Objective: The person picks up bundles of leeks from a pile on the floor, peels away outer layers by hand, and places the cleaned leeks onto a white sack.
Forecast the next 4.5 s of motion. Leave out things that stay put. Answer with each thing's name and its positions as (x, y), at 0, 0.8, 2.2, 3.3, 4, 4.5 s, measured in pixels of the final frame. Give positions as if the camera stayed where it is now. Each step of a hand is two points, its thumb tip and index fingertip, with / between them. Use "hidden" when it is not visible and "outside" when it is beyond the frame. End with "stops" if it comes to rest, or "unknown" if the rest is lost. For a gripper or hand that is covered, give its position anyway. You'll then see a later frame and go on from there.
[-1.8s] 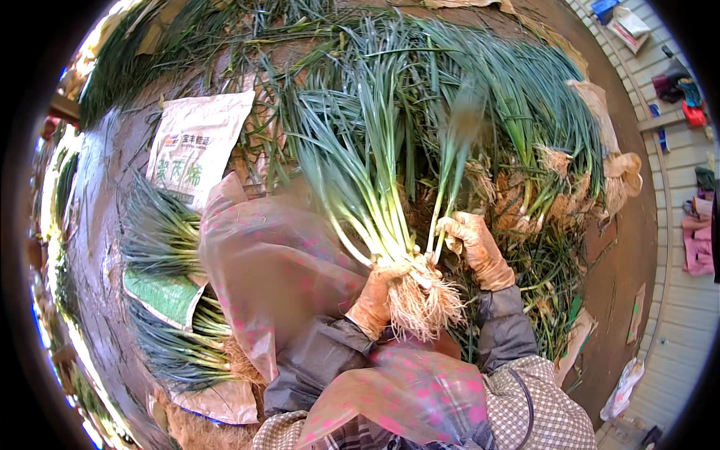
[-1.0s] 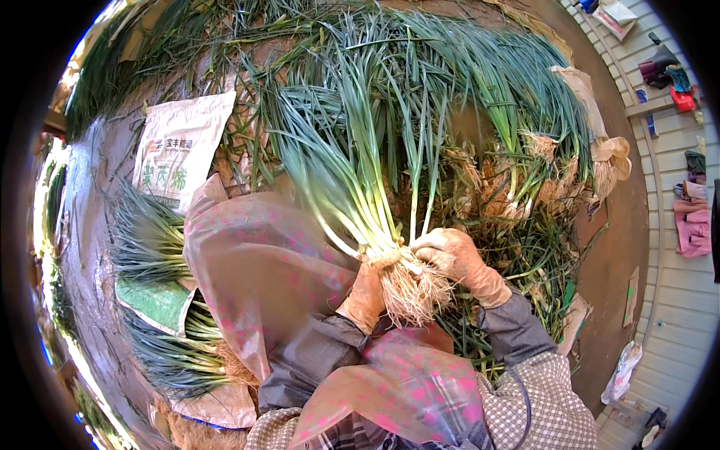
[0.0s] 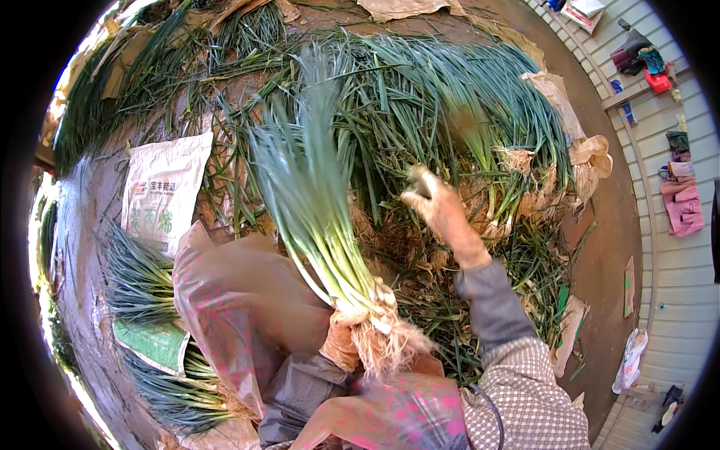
large bunch of leeks: (324, 231) (346, 238) (326, 248) (336, 246) (321, 251) (327, 251)
left hand: (363, 315)/(381, 281) (388, 309)/(403, 285) (358, 311)/(382, 286) (374, 307)/(387, 299) (346, 304)/(370, 278) (346, 303)/(372, 287)
right hand: (400, 203)/(413, 174) (414, 247)/(408, 252) (435, 269)/(430, 279) (380, 226)/(386, 226) (506, 325)/(505, 326) (387, 279)/(381, 281)

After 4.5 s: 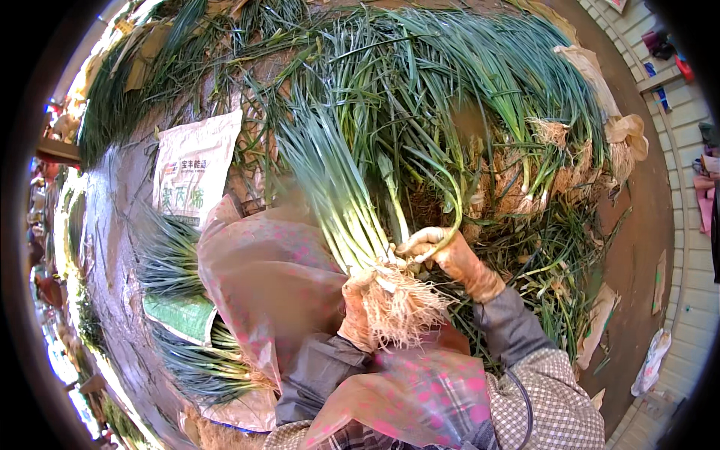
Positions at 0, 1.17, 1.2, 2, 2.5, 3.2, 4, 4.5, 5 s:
large bunch of leeks: (349, 219) (365, 214) (365, 213) (335, 219) (311, 212) (307, 302) (229, 251) (241, 262) (289, 336)
left hand: (368, 271)/(396, 256) (394, 286)/(416, 265) (394, 287)/(417, 268) (352, 304)/(371, 274) (282, 328)/(310, 291) (220, 425)/(232, 393) (205, 390)/(211, 366) (276, 348)/(271, 340) (246, 385)/(240, 386)
right hand: (411, 248)/(406, 251) (453, 251)/(450, 258) (458, 247)/(457, 256) (576, 302)/(574, 308) (327, 209)/(332, 193) (403, 122)/(389, 121) (323, 426)/(272, 386) (347, 259)/(320, 253) (561, 117)/(555, 110)

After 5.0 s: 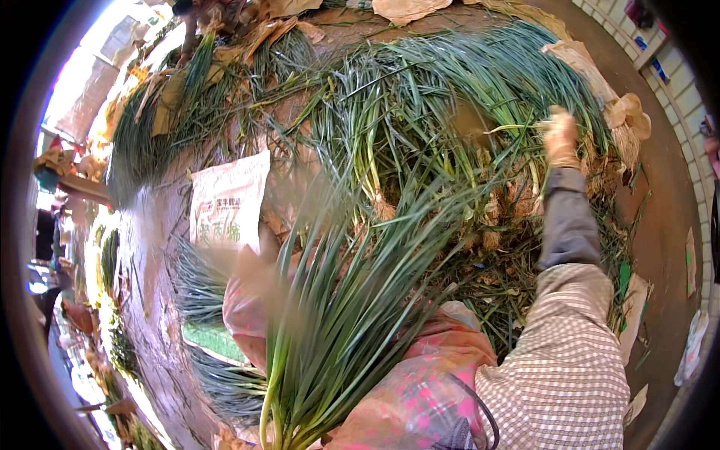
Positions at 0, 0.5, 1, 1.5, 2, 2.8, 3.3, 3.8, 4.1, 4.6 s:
large bunch of leeks: (326, 349) (306, 327) (155, 186) (221, 288) (234, 294) (210, 278) stops
left hand: (282, 392)/(276, 394) (221, 401)/(210, 403) (156, 291)/(153, 291) (262, 299)/(262, 282) (298, 296)/(309, 277) (340, 421)/(339, 416) (237, 276)/(233, 260) (393, 184)/(385, 187) (381, 204)/(364, 199) (383, 203)/(380, 202)
right hand: (559, 112)/(553, 106) (348, 401)/(330, 398) (143, 242)/(145, 238) (271, 300)/(265, 270) (293, 295)/(280, 273) (211, 232)/(203, 221) (482, 291)/(474, 265) (485, 180)/(509, 156) (456, 167)/(458, 139) (391, 193)/(415, 166)

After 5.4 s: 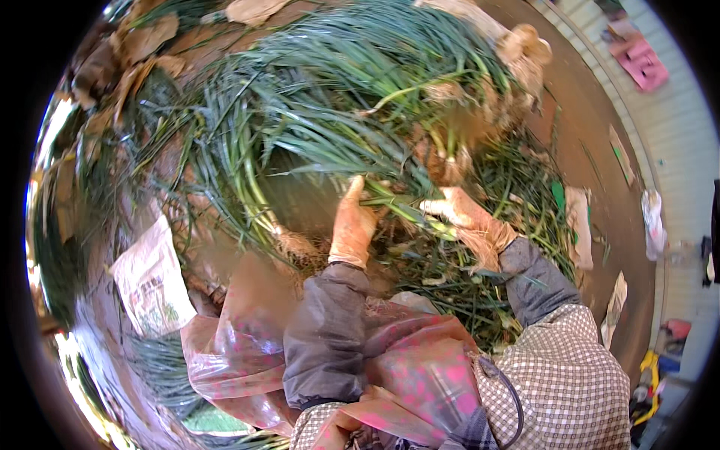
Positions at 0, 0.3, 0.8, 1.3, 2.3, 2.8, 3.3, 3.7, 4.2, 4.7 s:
small bunch of leeks: (377, 193) (358, 195) (391, 180) (343, 197) (328, 200) (326, 192) (331, 193) (327, 196) (302, 209) (306, 198)
left hand: (356, 175)/(368, 177) (348, 180)/(364, 180) (393, 184)/(394, 171) (372, 249)/(381, 243) (370, 258)/(379, 261) (367, 254)/(361, 238) (355, 256)/(360, 245) (352, 256)/(352, 240) (339, 262)/(347, 264) (353, 260)/(364, 252)
right hand: (423, 207)/(422, 207) (546, 213)/(530, 218) (456, 270)/(474, 218) (385, 262)/(381, 257) (378, 272)/(393, 269) (502, 259)/(506, 244) (358, 262)/(360, 255) (388, 254)/(385, 228) (360, 317)/(361, 314) (370, 193)/(370, 213)

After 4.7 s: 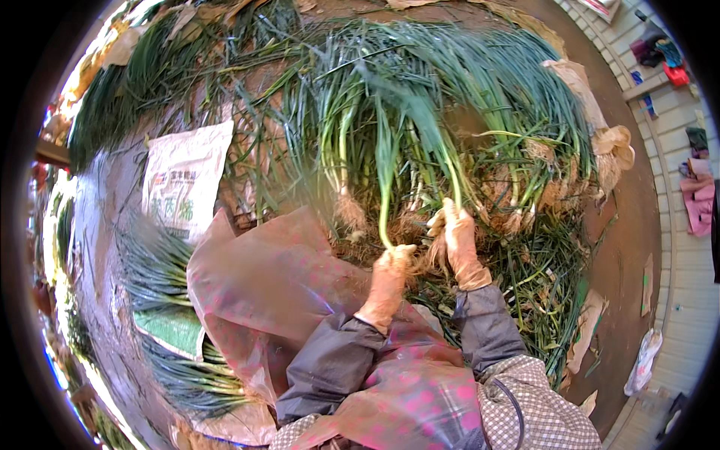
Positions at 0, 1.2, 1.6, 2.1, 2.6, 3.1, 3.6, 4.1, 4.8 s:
small bunch of leeks: (391, 174) (375, 190) (400, 188) (394, 186) (388, 183) (393, 189) stops
left hand: (404, 250)/(415, 249) (399, 241)/(410, 255) (426, 255)/(431, 246) (418, 252)/(420, 243) (405, 247)/(397, 227) (411, 251)/(399, 229) (416, 255)/(403, 228) (426, 257)/(430, 243) (423, 253)/(428, 239)
right hand: (448, 201)/(438, 218) (455, 184)/(465, 185) (431, 218)/(434, 222) (431, 232)/(432, 215) (465, 296)/(475, 292) (412, 253)/(412, 247) (422, 261)/(429, 234) (475, 274)/(482, 262) (437, 256)/(431, 263)

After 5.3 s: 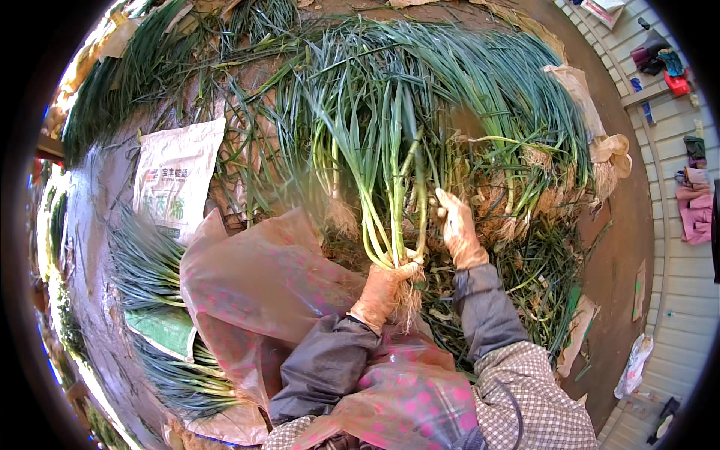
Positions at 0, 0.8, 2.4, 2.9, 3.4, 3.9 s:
left hand: (414, 265)/(414, 254) (402, 265)/(404, 251) (398, 260)/(397, 258) (408, 255)/(408, 250) (398, 254)/(398, 250) (396, 255)/(397, 250)
right hand: (440, 195)/(432, 193) (438, 204)/(425, 205) (415, 281)/(417, 277) (425, 257)/(431, 234) (421, 263)/(416, 251) (424, 237)/(417, 241)

